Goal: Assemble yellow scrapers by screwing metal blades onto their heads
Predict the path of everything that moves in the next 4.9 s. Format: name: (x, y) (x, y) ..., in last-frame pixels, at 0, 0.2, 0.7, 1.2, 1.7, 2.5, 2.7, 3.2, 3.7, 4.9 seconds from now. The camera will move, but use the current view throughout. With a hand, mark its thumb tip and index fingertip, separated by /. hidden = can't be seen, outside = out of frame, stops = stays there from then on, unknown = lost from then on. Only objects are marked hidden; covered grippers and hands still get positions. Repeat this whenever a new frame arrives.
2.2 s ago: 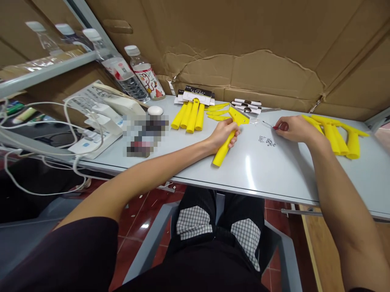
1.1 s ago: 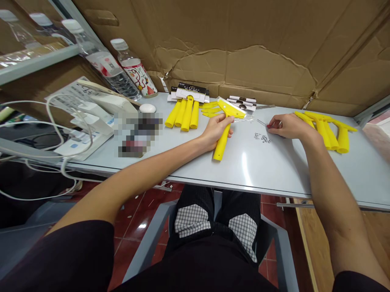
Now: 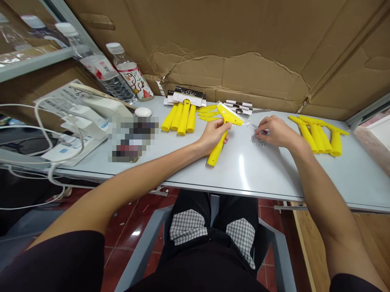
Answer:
yellow scraper: (222, 136) (222, 137) (226, 141) (226, 141) (226, 141) (227, 139) (227, 139) (226, 135) (230, 129) (225, 136)
left hand: (233, 123)/(229, 127) (235, 124)/(230, 128) (241, 132)/(239, 133) (240, 131)/(239, 134) (239, 132)/(240, 131) (240, 132)/(238, 134) (240, 132)/(239, 133) (233, 135)/(240, 126) (226, 135)/(238, 130) (236, 130)/(236, 124)
right hand: (259, 135)/(255, 137) (258, 137)/(256, 139) (245, 125)/(240, 126) (243, 129)/(245, 129) (242, 131)/(244, 129) (241, 131)/(247, 130) (240, 131)/(251, 125) (240, 132)/(249, 127) (245, 122)/(250, 124) (256, 138)/(252, 140)

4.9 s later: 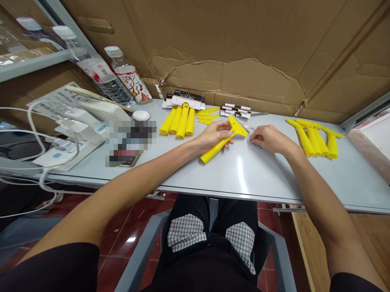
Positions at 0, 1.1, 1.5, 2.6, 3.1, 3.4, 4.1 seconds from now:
yellow scraper: (224, 140) (229, 149) (227, 146) stops
left hand: (235, 134)/(235, 127) (242, 144)/(243, 138) (237, 137)/(238, 133) stops
right hand: (255, 141)/(251, 143) (245, 133)/(246, 134) (256, 123)/(258, 127) (261, 135)/(260, 132) (255, 137)/(252, 134) (254, 136)/(251, 135) (251, 128)/(246, 129)

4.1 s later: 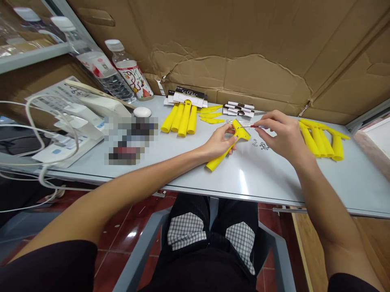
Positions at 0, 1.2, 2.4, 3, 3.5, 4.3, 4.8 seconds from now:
right hand: (256, 127)/(250, 129) (263, 128)/(257, 128) (254, 115)/(260, 119) (257, 117)/(261, 116) (258, 119)/(259, 113) (255, 122)/(259, 116) (256, 122)/(260, 118)

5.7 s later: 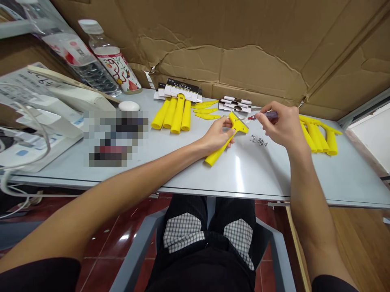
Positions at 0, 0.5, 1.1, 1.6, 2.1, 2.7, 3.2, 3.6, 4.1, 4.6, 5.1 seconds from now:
small screwdriver with red collar: (257, 117) (256, 116) (256, 117) (256, 116) (256, 117) (256, 117) (256, 118) (257, 121) (255, 127) (273, 127) (269, 129)
right hand: (257, 115)/(260, 118) (253, 120)/(257, 114) (256, 115)/(261, 118) (252, 120)/(256, 115) (253, 120)/(257, 116) (256, 119)/(260, 118) (256, 119)/(257, 118) (254, 119)/(260, 125) (254, 128)/(250, 128) (272, 132)/(272, 130) (269, 135)/(270, 128)

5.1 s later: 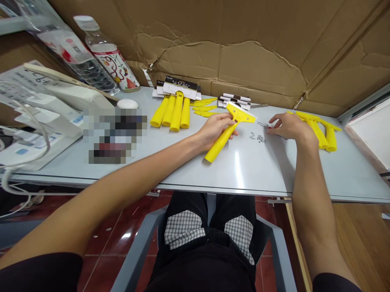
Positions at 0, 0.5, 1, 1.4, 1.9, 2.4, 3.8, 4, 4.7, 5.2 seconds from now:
yellow scraper: (227, 134) (226, 129) (231, 137) (237, 137) (240, 137) (240, 137) (248, 125) (250, 124) (268, 103) (284, 97)
black and white packaging card: hidden hidden hidden hidden hidden hidden (224, 99) (233, 87) (236, 117) (239, 128)
left hand: (236, 124)/(238, 122) (237, 122)/(234, 108) (236, 120)/(228, 100) (241, 114)/(232, 100) (240, 115)/(231, 99) (237, 114)/(230, 103) (235, 89)/(227, 89) (234, 84)/(224, 81) (231, 121)/(226, 122) (230, 131)/(225, 132)
right hand: (268, 132)/(270, 125) (242, 110)/(242, 112) (244, 116)/(244, 113) (247, 112)/(247, 108) (240, 126)/(240, 116) (238, 126)/(239, 118) (238, 125)/(248, 121) (241, 124)/(248, 116) (267, 94)/(265, 101) (291, 85)/(282, 97)

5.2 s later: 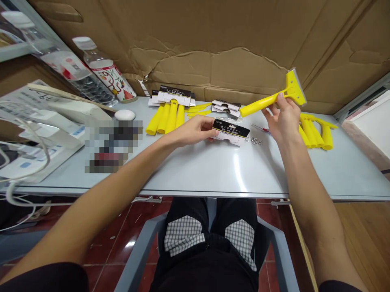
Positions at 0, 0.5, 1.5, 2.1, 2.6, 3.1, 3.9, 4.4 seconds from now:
yellow scraper: (274, 98) (246, 108) (225, 136) (224, 147) (223, 150) (227, 150) (229, 153) (232, 154)
black and white packaging card: (231, 131) (228, 123) (227, 128) (226, 126) (223, 127) (226, 127) (230, 129) (231, 129)
left hand: (222, 134)/(218, 136) (222, 123)/(216, 121) (225, 131)/(215, 101) (224, 128)/(216, 113) (224, 129)/(219, 122) (219, 144)/(224, 123) (223, 139)/(226, 126) (227, 139)/(228, 125)
right hand: (279, 87)/(272, 98) (244, 106)/(251, 109) (236, 108)/(235, 110) (236, 111)/(238, 115) (232, 124)/(233, 122) (232, 123)/(235, 123) (234, 126)/(236, 123) (235, 126)/(236, 124)

